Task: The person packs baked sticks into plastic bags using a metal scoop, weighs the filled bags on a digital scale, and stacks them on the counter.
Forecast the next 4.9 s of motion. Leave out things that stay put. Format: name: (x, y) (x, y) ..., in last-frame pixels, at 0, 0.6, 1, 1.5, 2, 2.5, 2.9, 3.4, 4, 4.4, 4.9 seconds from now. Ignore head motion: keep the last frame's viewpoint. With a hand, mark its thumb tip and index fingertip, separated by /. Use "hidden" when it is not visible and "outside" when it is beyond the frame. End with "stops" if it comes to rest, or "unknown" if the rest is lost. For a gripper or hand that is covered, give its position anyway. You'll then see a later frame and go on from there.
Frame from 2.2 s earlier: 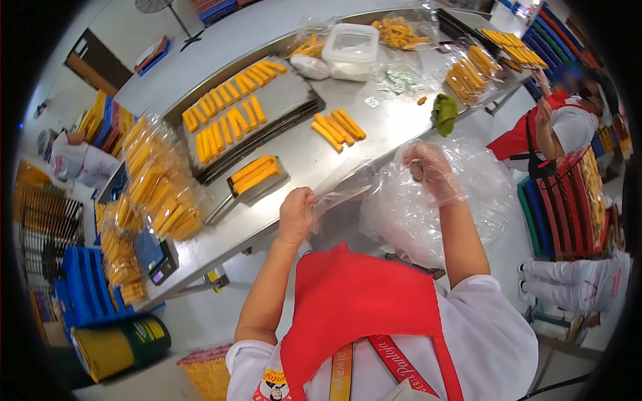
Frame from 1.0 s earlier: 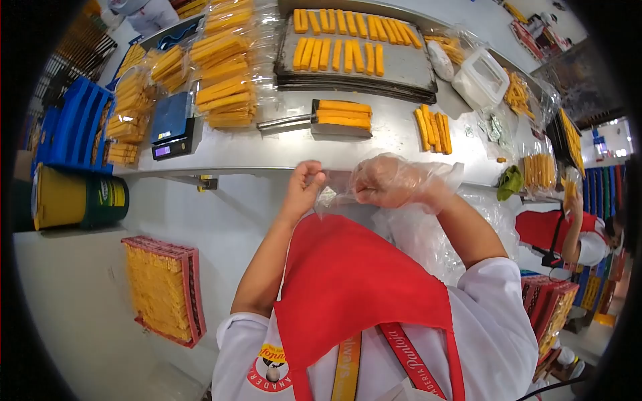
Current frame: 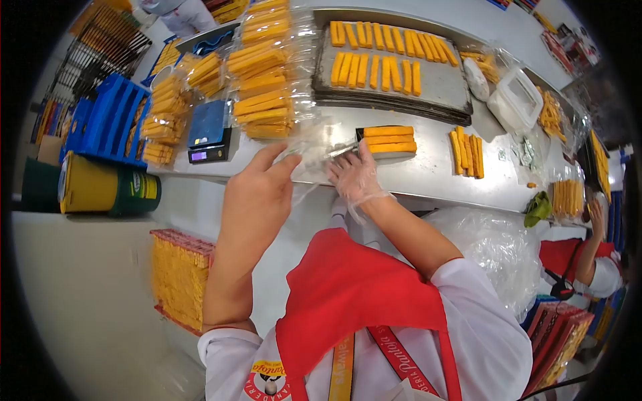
clear plastic bag: (313, 150) (375, 127) (387, 131) (383, 143) (387, 145) (385, 156) (343, 141) (185, 147) (204, 126) stops
metal scoop: (385, 146) (436, 189) (446, 194) (400, 156) (413, 165) (441, 191) (414, 155) (400, 141) stops
large bunch of baked sticks: (389, 139) (431, 179) (440, 186) (397, 150) (403, 156) (384, 153) (341, 139) (181, 145) (201, 122) stops
left hand: (281, 175)/(295, 155) (363, 153)/(381, 135) (403, 168)/(428, 149) (418, 182)/(420, 153) (390, 157)/(411, 142) (371, 158)/(388, 143) (340, 165)/(330, 123) (176, 149)/(184, 134) (189, 119)/(212, 103) (191, 200)/(165, 187) (252, 279)/(244, 276)
right hand: (365, 140)/(342, 148) (459, 210)/(452, 215) (469, 216)/(464, 223) (425, 194)/(426, 187) (455, 209)/(459, 199) (470, 201)/(470, 196) (442, 164)/(440, 163) (443, 143)/(447, 140) (486, 163)/(492, 160) (474, 159)/(479, 150) (426, 163)/(428, 156)

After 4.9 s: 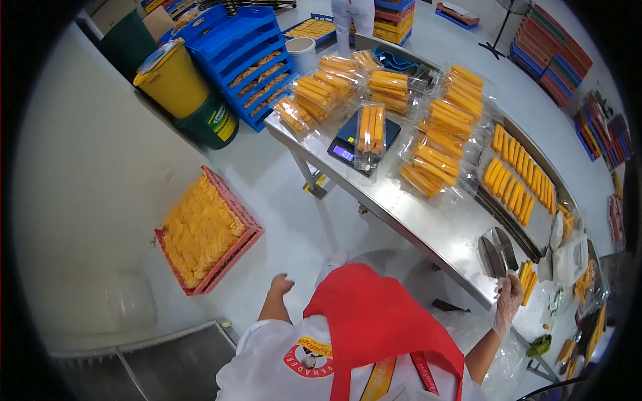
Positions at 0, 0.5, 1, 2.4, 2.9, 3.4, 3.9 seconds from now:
clear plastic bag: (371, 134) (371, 134) (377, 128) (298, 107) (300, 105) (305, 108) (305, 108)
metal scoop: (498, 252) (498, 252) (498, 252) (498, 252) (498, 252) (497, 254) (485, 247)
large bunch of baked sticks: (371, 129) (371, 129) (376, 126) (298, 106) (299, 104) (304, 106) (304, 106)
left hand: (294, 283)/(286, 274) (311, 159)/(320, 139) (368, 140)/(369, 135) (292, 94)/(281, 107) (272, 96)/(285, 98) (362, 158)/(361, 127) (494, 255)/(500, 231)
right hand: (508, 279)/(509, 275) (467, 241)/(468, 241) (468, 244)/(468, 244) (468, 245)/(468, 245) (468, 243)/(467, 245) (517, 266)/(524, 263) (502, 256)/(498, 253)

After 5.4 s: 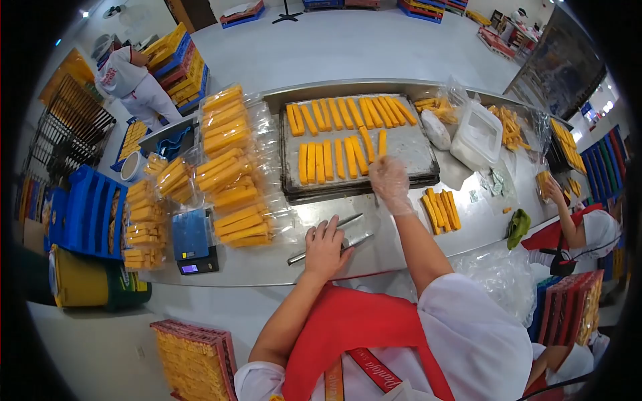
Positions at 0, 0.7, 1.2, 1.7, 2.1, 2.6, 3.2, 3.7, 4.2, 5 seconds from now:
bunch of three baked sticks: (369, 146) (374, 141) (375, 141) (375, 143) (384, 152) (366, 231) (359, 232) stops
yellow baked stick: (350, 157) (350, 157) (350, 157) (350, 157) (350, 157) (350, 157) (350, 154) (373, 144) stops
yellow baked stick: (339, 158) (339, 158) (339, 158) (339, 158) (339, 158) (339, 158) (339, 158) (338, 157) (351, 143) (352, 139)
yellow baked stick: (328, 160) (328, 160) (328, 160) (328, 160) (328, 160) (328, 160) (328, 160) (328, 160) (328, 160) (331, 147)
right hand: (370, 168)/(378, 162) (375, 152)/(385, 144) (385, 145)/(389, 146) (383, 145)/(393, 142) (382, 166)/(395, 151) (379, 211)/(382, 224) (347, 171)/(349, 156) (343, 168)/(351, 164) (335, 173)/(341, 161) (334, 168)/(337, 162)

